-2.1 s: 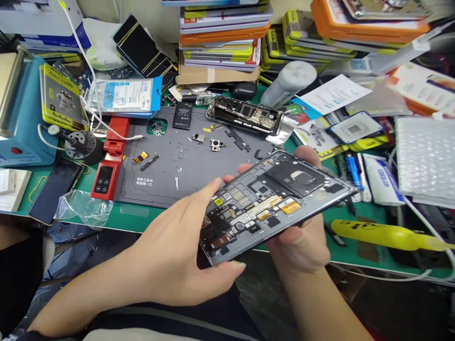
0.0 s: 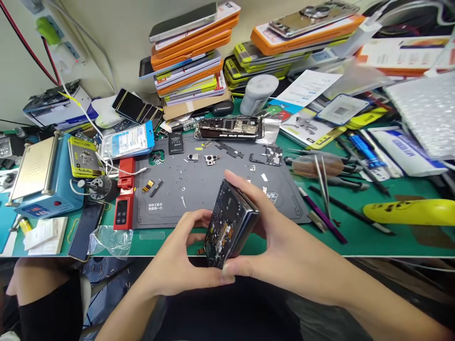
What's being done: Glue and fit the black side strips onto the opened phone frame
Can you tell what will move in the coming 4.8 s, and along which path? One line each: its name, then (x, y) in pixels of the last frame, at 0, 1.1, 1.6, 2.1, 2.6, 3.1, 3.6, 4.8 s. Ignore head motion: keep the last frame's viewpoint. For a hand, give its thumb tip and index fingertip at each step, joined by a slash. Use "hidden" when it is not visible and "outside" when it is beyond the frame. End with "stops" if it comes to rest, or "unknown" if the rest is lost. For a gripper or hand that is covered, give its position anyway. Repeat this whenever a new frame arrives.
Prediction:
opened foldable phone frame: (229, 224) (228, 235) (232, 240) (232, 241) (233, 245) (230, 244) (225, 259) (229, 288)
small black and orange flex cable: (202, 251) (195, 233) (196, 234) (205, 271) (204, 278) (203, 284) (202, 290) (205, 290)
left hand: (237, 282)/(216, 217) (223, 266)/(208, 213) (223, 268)/(209, 214) (255, 289)/(217, 220) (254, 286)/(217, 228) (246, 275)/(216, 228) (239, 302)/(216, 239) (246, 338)/(214, 262)
right hand: (218, 262)/(220, 175) (238, 266)/(214, 201) (247, 273)/(219, 206) (247, 238)/(219, 194) (245, 222)/(223, 199) (226, 246)/(215, 199) (225, 268)/(209, 217) (223, 305)/(221, 247)

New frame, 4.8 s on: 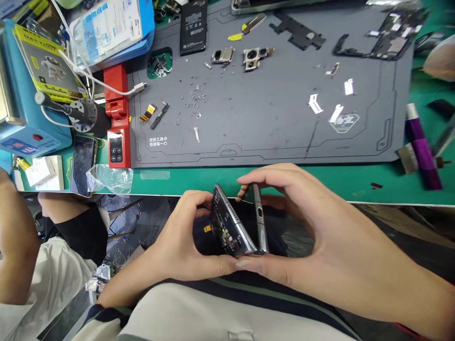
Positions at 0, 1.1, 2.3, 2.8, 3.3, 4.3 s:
opened foldable phone frame: (238, 227) (232, 215) (230, 204) (238, 211) (233, 198) (233, 188)
small black and orange flex cable: (208, 228) (194, 215) (195, 225) (206, 237) (198, 228) hidden
left hand: (247, 268)/(222, 202) (239, 244)/(200, 191) (245, 242)/(206, 183) (263, 273)/(230, 191) (262, 249)/(212, 181) (210, 187)/(214, 169)
right hand: (228, 244)/(237, 185) (227, 229)/(247, 174) (226, 223)/(234, 154) (224, 236)/(221, 164) (227, 214)/(236, 149) (239, 175)/(243, 136)

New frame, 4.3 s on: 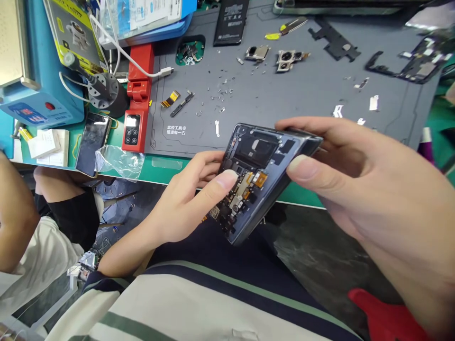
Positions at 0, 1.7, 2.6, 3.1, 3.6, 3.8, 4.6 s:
opened foldable phone frame: (257, 178) (246, 183) (257, 179) (260, 168) (271, 156) (266, 154) (308, 179)
left hand: (238, 171)/(237, 159) (262, 200)/(247, 145) (286, 215)/(245, 149) (284, 204)/(246, 145) (296, 188)/(250, 136) (292, 182)/(250, 136) (246, 133)/(351, 178)

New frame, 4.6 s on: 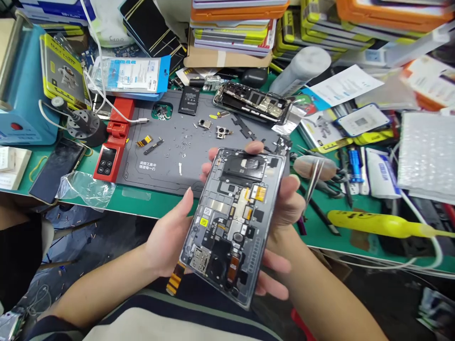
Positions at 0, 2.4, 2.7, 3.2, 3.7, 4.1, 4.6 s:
opened foldable phone frame: (233, 220) (215, 216) (206, 200) (205, 193) (207, 190) (207, 198) (162, 247)
small black and orange flex cable: (175, 279) (244, 326) (263, 276) (255, 246) (283, 239) (279, 214) (200, 177)
left hand: (197, 186)/(257, 219) (206, 185)/(247, 203) (216, 173)/(210, 186) (219, 172)/(201, 180) (219, 166)/(205, 181) (221, 178)/(205, 185) (172, 278)/(170, 228)

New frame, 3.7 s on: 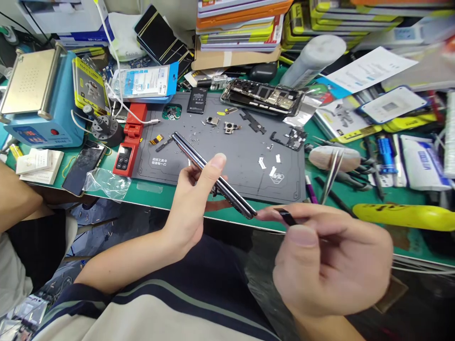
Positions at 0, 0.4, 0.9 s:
opened foldable phone frame: (213, 176) (213, 183) (173, 231)
small black and orange flex cable: (286, 217) (282, 195) (207, 166)
left hand: (223, 152)/(212, 169) (224, 162)/(212, 174) (181, 253)/(181, 216)
right hand: (290, 220)/(298, 228) (289, 189)/(276, 198) (200, 165)/(204, 164)

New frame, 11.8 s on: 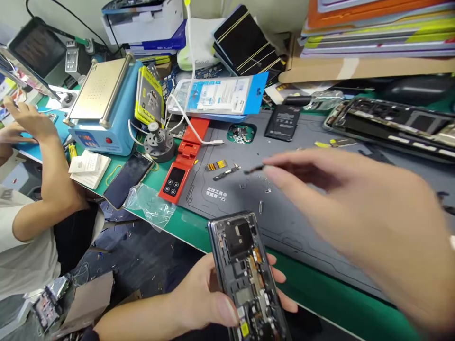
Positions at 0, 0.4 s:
opened foldable phone frame: (247, 279) (216, 280)
left hand: (233, 318)/(271, 260) (187, 274)/(243, 247)

